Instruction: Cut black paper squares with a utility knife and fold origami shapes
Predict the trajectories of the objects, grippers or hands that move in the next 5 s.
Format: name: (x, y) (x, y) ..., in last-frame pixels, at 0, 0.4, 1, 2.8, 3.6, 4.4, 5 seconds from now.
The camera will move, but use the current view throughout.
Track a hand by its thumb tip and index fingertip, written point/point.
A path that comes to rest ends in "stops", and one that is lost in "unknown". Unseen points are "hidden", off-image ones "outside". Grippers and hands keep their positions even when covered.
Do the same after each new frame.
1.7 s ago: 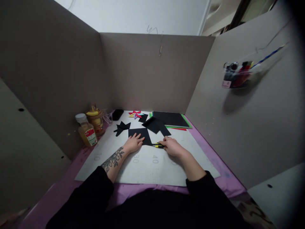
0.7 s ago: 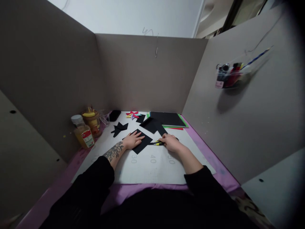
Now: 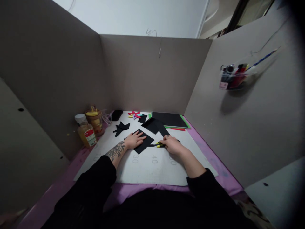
yellow and black utility knife: (163, 146) (160, 147) (152, 155) (183, 142) stops
black paper square: (140, 141) (139, 141) (140, 141) (141, 136) (141, 138) (121, 124) (120, 124)
right hand: (166, 145)/(159, 143) (163, 146)/(157, 144) (159, 154)/(149, 153) (170, 134)/(175, 127) (145, 153)/(143, 146) (149, 150)/(147, 143) (136, 128)/(139, 127)

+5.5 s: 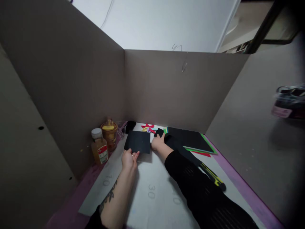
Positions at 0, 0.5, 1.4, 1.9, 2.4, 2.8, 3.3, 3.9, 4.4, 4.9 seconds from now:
black paper square: (138, 142) (142, 137) (154, 130) (152, 138) stops
black paper sheet with folded edge: (173, 143) (173, 143) (173, 143) (172, 142) (159, 160) (160, 181) (161, 189) (155, 190) (163, 192) (164, 153)
left hand: (132, 150)/(129, 151) (136, 142)/(132, 142) (146, 132)/(145, 129) (163, 144)/(164, 140) (149, 144)/(146, 132) (158, 157)/(157, 150) (164, 163)/(156, 166) (159, 160)/(152, 164) (159, 157)/(153, 164) (154, 154)/(146, 145)
right hand: (152, 145)/(153, 143) (174, 161)/(172, 159) (186, 163)/(183, 159) (182, 168)/(179, 161) (186, 151)/(178, 150) (169, 167)/(167, 166) (166, 168)/(167, 169) (169, 173)/(173, 176) (167, 167)/(167, 167) (169, 158)/(171, 159)

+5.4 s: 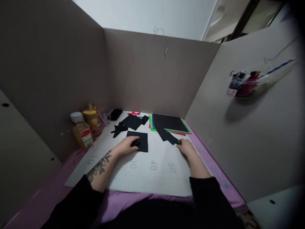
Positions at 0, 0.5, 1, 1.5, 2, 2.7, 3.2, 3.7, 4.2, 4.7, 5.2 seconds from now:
yellow and black utility knife: (182, 144) (165, 141) (177, 152) stops
black paper sheet with folded edge: (137, 141) (137, 142) (134, 141) (140, 133) (142, 135) (144, 135) (147, 134) (148, 132) (140, 139) (139, 142) (139, 141)
left hand: (136, 147)/(139, 136) (139, 150)/(140, 140) (123, 138)/(121, 134) (132, 139)/(130, 135) (134, 140)/(134, 136) (136, 142)/(136, 133) (135, 136)/(132, 136) (134, 135)/(130, 137) (141, 145)/(142, 138) (143, 165)/(139, 152) (132, 162)/(128, 154)
right hand: (179, 145)/(181, 142) (168, 144)/(166, 138) (144, 159)/(141, 149) (153, 141)/(152, 137) (155, 141)/(156, 144) (157, 139)/(159, 144) (158, 137)/(159, 141) (160, 137)/(160, 141) (150, 140)/(152, 144) (149, 144)/(151, 147) (134, 157)/(129, 148)

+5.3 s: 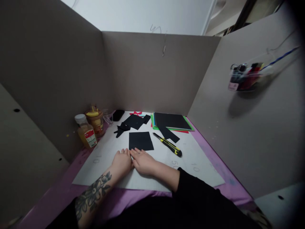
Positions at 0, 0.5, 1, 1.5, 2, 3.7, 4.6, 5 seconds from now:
yellow and black utility knife: (169, 145) (166, 143) (166, 142) (169, 148) (168, 149) (166, 154) (167, 148) (167, 150)
left hand: (135, 161)/(131, 154) (141, 154)/(139, 146) (146, 154)/(143, 141) (147, 147)/(147, 140) (147, 146)/(146, 139) (146, 146)/(145, 138) unknown
right hand: (135, 160)/(130, 152) (162, 146)/(160, 141) (166, 144)/(161, 139) (169, 150)/(161, 146) (167, 151)/(160, 148) (166, 154)/(161, 153) (167, 150)/(161, 148) (167, 151)/(161, 148)

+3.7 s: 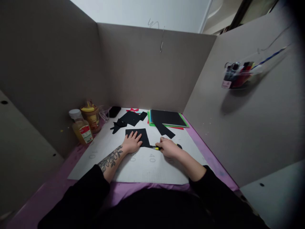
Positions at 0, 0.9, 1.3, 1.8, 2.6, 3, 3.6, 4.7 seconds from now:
yellow and black utility knife: (162, 148) (162, 143) (162, 145) (162, 146) (149, 151) (153, 147) (178, 143) (178, 143)
black paper strip: hidden hidden hidden hidden hidden hidden (141, 142) (164, 131)
right hand: (162, 149)/(157, 148) (162, 145)/(157, 143) (163, 146)/(156, 144) (162, 147)/(156, 145) (148, 153)/(144, 151) (153, 149)/(145, 144) (152, 139)/(153, 127) (145, 145)/(143, 139)

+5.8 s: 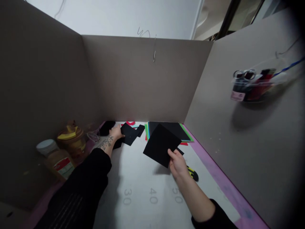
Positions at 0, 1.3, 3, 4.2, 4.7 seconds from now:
black paper square: (128, 134) (140, 157) stops
black paper sheet with folded edge: (162, 145) (140, 158) stops
left hand: (125, 136)/(121, 126) (124, 156)/(127, 155) (125, 158)/(123, 164) (126, 158)/(127, 162) (126, 159)/(127, 162)

